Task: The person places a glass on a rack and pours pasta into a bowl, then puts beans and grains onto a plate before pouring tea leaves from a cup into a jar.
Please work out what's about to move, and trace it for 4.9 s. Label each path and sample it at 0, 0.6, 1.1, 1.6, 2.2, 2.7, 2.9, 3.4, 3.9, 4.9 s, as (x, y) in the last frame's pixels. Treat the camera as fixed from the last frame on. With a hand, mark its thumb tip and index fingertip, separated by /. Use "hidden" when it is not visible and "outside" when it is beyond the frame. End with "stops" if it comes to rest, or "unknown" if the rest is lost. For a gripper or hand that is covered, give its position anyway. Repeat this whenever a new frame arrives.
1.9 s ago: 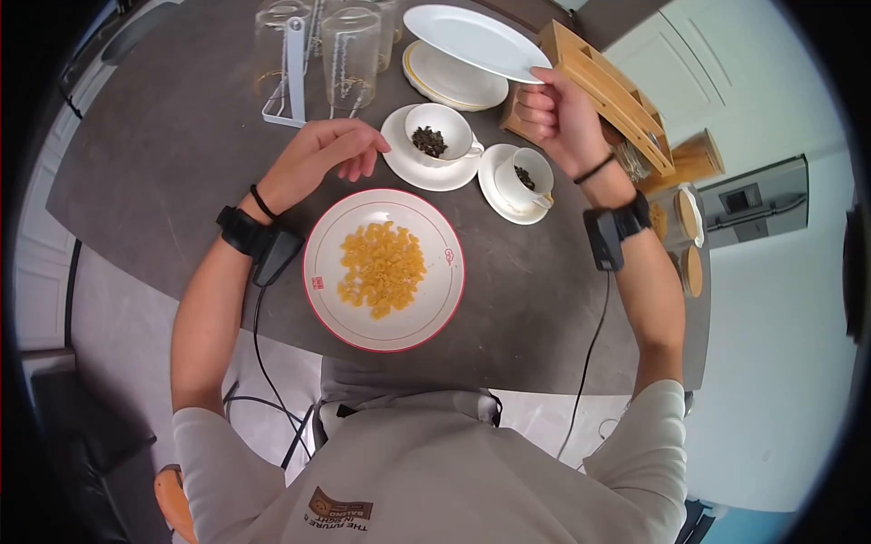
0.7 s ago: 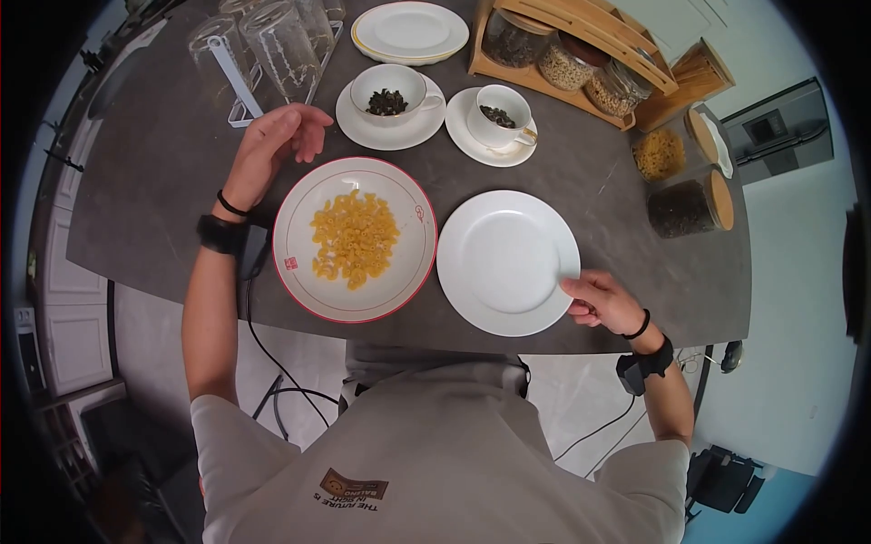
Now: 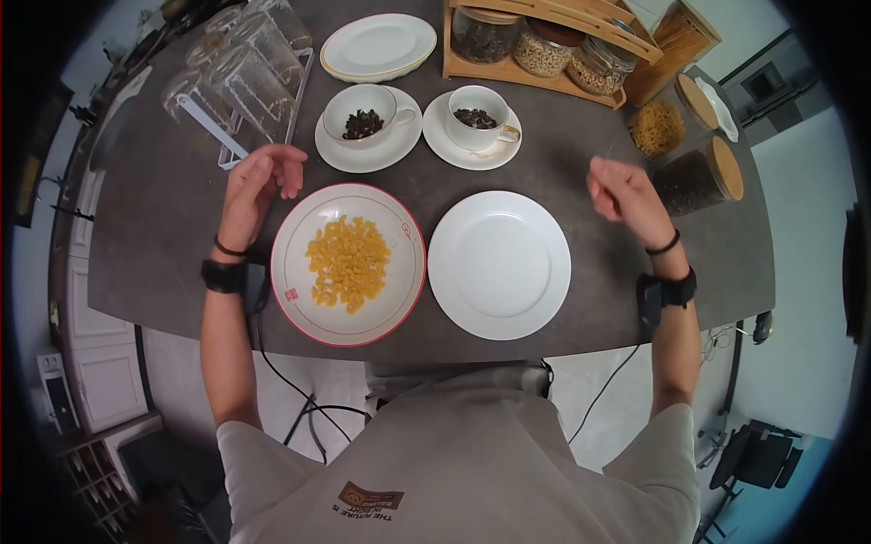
right hand: (592, 161)/(600, 197) (621, 146)/(621, 167) (618, 146)/(620, 169) stops

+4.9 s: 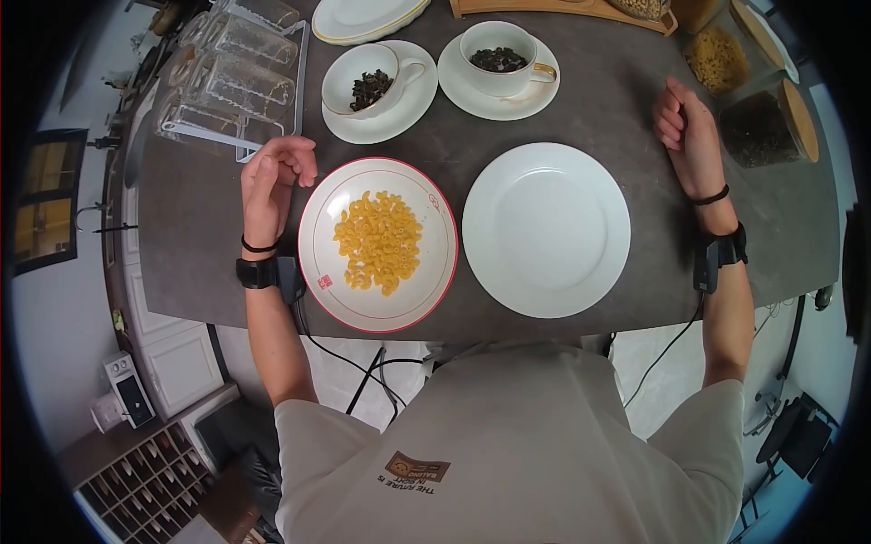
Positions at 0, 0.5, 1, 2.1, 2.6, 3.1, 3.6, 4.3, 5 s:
clip-top glass jar of soybeans: (641, 7) (641, 7) (641, 7) (641, 7) (641, 7) (641, 7) outside (695, 171) (714, 191)
right hand: (670, 81)/(677, 110) (670, 81)/(677, 110) (670, 81)/(676, 110) (671, 61)/(637, 65) outside/(637, 19) outside/(641, 19) outside/(669, 31) (740, 178)/(715, 207) (735, 204)/(705, 234)

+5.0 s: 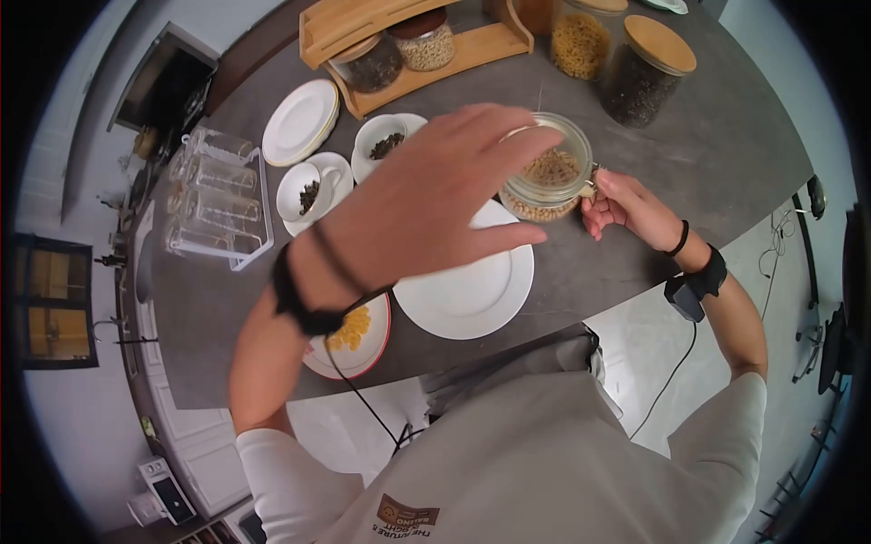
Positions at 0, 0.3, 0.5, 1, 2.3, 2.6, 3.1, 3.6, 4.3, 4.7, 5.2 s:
clip-top glass jar of soybeans: (546, 171) (567, 183) (578, 186) (579, 192) (554, 185) (549, 183) (536, 188) stops
left hand: (518, 235)/(552, 141) (582, 212)/(603, 138) (592, 215)/(615, 156) (593, 231)/(619, 154) (471, 80)/(482, 96) (489, 103)/(482, 117) (480, 103)/(456, 98) (310, 269)/(321, 244) (251, 254)/(271, 251) (246, 248)/(268, 246) (247, 247)/(269, 244)
right hand: (599, 169)/(591, 210) (611, 176)/(604, 217) (617, 188)/(622, 234) (632, 225)/(641, 206) (597, 277)/(616, 260) (589, 278)/(606, 262) (591, 254)/(600, 236) (547, 188)/(538, 169) (538, 182)/(533, 179) (530, 187)/(532, 187) (460, 203)/(466, 203)

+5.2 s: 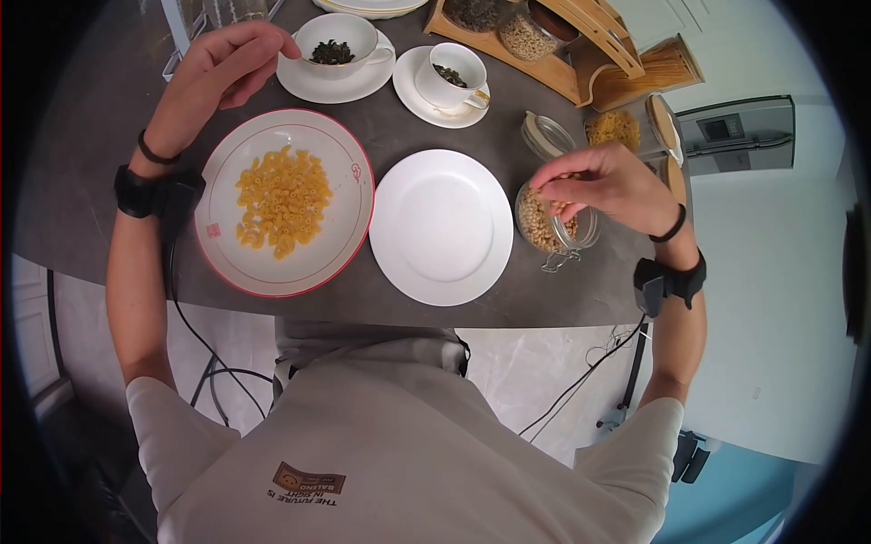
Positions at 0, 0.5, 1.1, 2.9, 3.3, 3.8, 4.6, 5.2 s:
handful of soybeans: (561, 194) (468, 191) (475, 192) (447, 223) stops
handful of soybeans: hidden hidden hidden hidden hidden (578, 203) (584, 182) hidden
right hand: (548, 188)/(536, 188) (461, 198)/(452, 188) (462, 200)/(452, 189) (575, 209)/(569, 191) (555, 217)/(552, 193) (560, 205)/(552, 203) (571, 176)/(563, 174) unknown

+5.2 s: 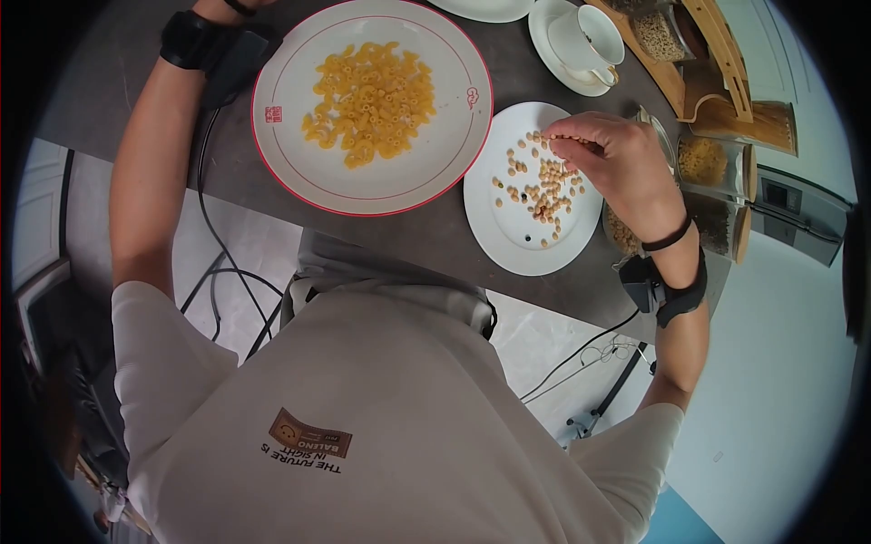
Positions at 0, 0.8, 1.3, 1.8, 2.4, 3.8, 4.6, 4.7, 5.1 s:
clip-top glass jar of soybeans: (626, 228) (626, 228) (626, 228) (626, 228) (626, 228) (667, 235) (674, 248) (682, 258) (712, 284)

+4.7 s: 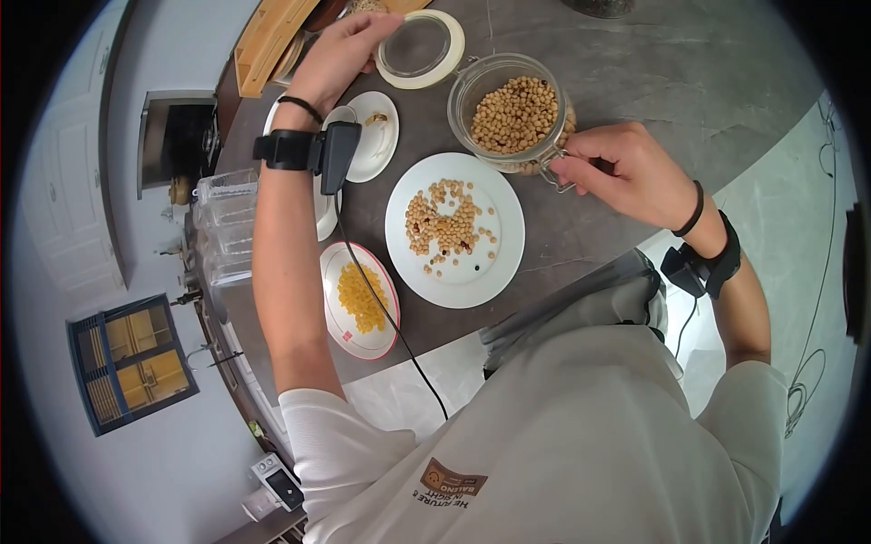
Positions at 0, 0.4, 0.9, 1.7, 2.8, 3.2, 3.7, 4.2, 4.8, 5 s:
clip-top glass jar of soybeans: (513, 114) (522, 113) (534, 113) (555, 102) (595, 76) (595, 72) (595, 73) (593, 67) (564, 82) (571, 79)
left hand: (398, 17)/(404, 33) (395, 31)/outside (520, 188)/(532, 77) (541, 179)/(547, 58) (539, 157)/(529, 67) (542, 159)/(526, 65) (549, 158)/(524, 70) (538, 144)/(518, 65) (543, 141)/(511, 57) (535, 128)/(506, 81)
right hand: (560, 166)/(568, 178) (555, 166)/(568, 177) (556, 165)/(565, 176) (572, 194)/(598, 179) (560, 157)/(586, 147) (570, 159)/(591, 148) (565, 157)/(582, 148) (557, 163)/(590, 150) (421, 113)/(432, 18) (429, 106)/(436, 34)

